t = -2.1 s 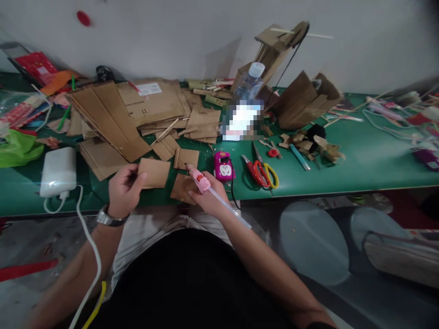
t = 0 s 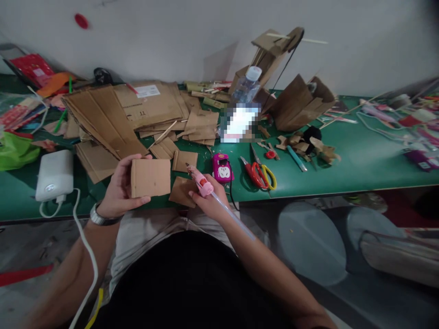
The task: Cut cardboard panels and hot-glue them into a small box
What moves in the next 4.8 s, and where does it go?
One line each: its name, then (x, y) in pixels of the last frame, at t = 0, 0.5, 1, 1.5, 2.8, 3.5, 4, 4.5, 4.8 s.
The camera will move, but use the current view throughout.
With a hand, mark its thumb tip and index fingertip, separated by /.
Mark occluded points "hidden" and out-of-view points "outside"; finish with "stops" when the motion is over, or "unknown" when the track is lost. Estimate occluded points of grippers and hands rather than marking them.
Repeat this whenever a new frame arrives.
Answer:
small joined cardboard box panels: (151, 177) (136, 177) (153, 181) (164, 181) stops
left hand: (152, 195)/(140, 156) (149, 187)/(125, 166) (153, 182)/(149, 183) (166, 183)/(160, 189) (170, 187)/(165, 193) (168, 185)/(159, 193) (168, 185)/(161, 193) (169, 186)/(162, 193) (170, 186)/(166, 190)
right hand: (191, 192)/(196, 185) (191, 191)/(195, 183) (192, 191)/(197, 185) (190, 195)/(192, 183) (190, 192)/(195, 187) (193, 183)/(194, 185) (192, 183)/(191, 184) (191, 186)/(190, 181) (189, 193)/(189, 179)

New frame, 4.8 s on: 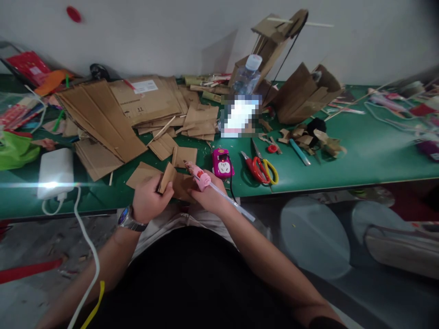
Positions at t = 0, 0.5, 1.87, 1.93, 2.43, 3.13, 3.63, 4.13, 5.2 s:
pink hot glue gun: (200, 177) (199, 177) (224, 180) (225, 181) (217, 186) (229, 192) (231, 195) (232, 197) (237, 207)
small joined cardboard box panels: (166, 178) (166, 178) (151, 180) (151, 189) (171, 180) (172, 186) stops
small square cardboard panel: (182, 187) (183, 190) (191, 183) (191, 182) (187, 185) (189, 184) (190, 185) (191, 185) (194, 187)
left hand: (170, 183)/(166, 187) (170, 183)/(166, 184) (159, 186)/(154, 184) (164, 187)/(156, 186) (175, 192)/(165, 184) (186, 207)/(174, 165) (187, 206)/(177, 164) (184, 209)/(176, 168) (187, 209)/(180, 168)
right hand: (188, 189)/(189, 175) (188, 189)/(193, 182) (196, 187)/(208, 186) (196, 188)/(208, 188) (191, 195)/(201, 192) (197, 193)/(211, 196) (199, 195)/(213, 199) (200, 196)/(214, 200) (199, 205)/(207, 203)

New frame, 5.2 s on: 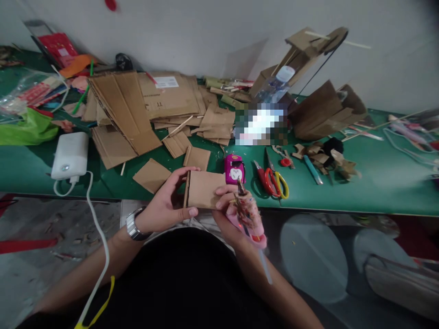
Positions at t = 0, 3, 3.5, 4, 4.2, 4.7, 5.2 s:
pink hot glue gun: (250, 218) hidden (226, 210) (235, 188) (221, 181) (205, 189) (214, 185)
small joined cardboard box panels: (185, 190) (186, 192) (187, 192) (162, 184) (160, 176) (160, 178) (164, 175)
small square cardboard panel: (206, 190) hidden (201, 200) (198, 190) (193, 187) stops
left hand: (200, 212)/(196, 169) (199, 218)/(190, 170) (200, 217)/(190, 169) (162, 181)/(166, 164) (171, 187)/(167, 162) (173, 203)/(169, 166) (173, 181)/(169, 158)

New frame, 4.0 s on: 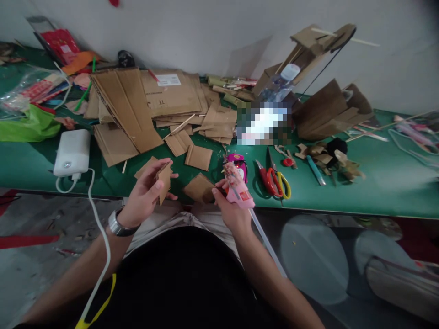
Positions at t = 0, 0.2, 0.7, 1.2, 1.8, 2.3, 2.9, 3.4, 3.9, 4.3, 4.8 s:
pink hot glue gun: (237, 187) (223, 180) (207, 188) (216, 184) (211, 186) (212, 186) (211, 182) (209, 181) (215, 182) (214, 183) (218, 181)
small joined cardboard box panels: (164, 182) (162, 175) (162, 176) (165, 173) (173, 172) (176, 176) (171, 176) stops
left hand: (164, 179)/(168, 162) (173, 185)/(169, 160) (174, 201)/(171, 164) (175, 180)/(171, 156) (184, 186)/(183, 162) (180, 196)/(183, 157) (174, 194)/(175, 160) (178, 195)/(173, 161) (177, 196)/(174, 162) (175, 192)/(169, 158) (176, 191)/(173, 161)
right hand: (215, 188)/(220, 191) (208, 182)/(211, 181) (202, 197)/(205, 194) (204, 188)/(209, 190) (209, 193)/(204, 185) (207, 189)/(205, 189) (209, 189)/(207, 189) (203, 186)/(209, 188) (202, 185)/(209, 200) (201, 186)/(204, 195) (207, 179)/(205, 190)

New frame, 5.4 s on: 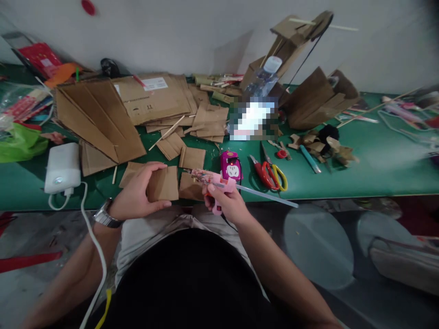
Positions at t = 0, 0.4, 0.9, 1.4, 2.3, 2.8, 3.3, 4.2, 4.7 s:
pink hot glue gun: (217, 183) (233, 198) (234, 199) (234, 199) (234, 201) (235, 202) (235, 205) (238, 206) (239, 205)
small joined cardboard box panels: (163, 184) (171, 203) (172, 206) (172, 207) (172, 206) (173, 206) (174, 205) (175, 200) (176, 201)
left hand: (172, 201)/(167, 166) (176, 234)/(175, 178) (175, 238)/(176, 179) (175, 239)/(176, 181) (177, 236)/(177, 180) (180, 236)/(179, 180) (181, 235)/(180, 179) (181, 227)/(177, 175) (181, 232)/(179, 176)
right hand: (207, 183)/(204, 195) (229, 206)/(218, 213) (230, 209)/(221, 216) (229, 207)/(221, 216) (225, 210)/(204, 195) (211, 213)/(205, 193) (205, 217)/(198, 194) (209, 215)/(201, 196) (208, 214)/(206, 207)

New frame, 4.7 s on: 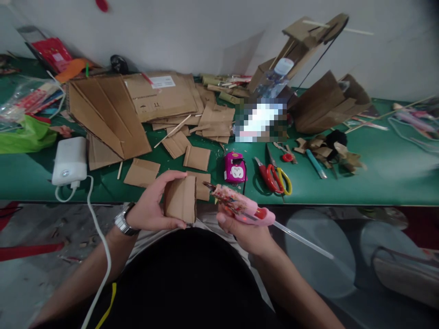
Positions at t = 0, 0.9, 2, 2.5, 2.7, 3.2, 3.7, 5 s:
right hand: (212, 214)/(210, 206) (211, 216)/(209, 200) (212, 218)/(207, 199) (212, 220)/(206, 199) (211, 219)/(206, 197) (211, 219)/(208, 192) (210, 220)/(204, 195) (225, 224)/(215, 208)

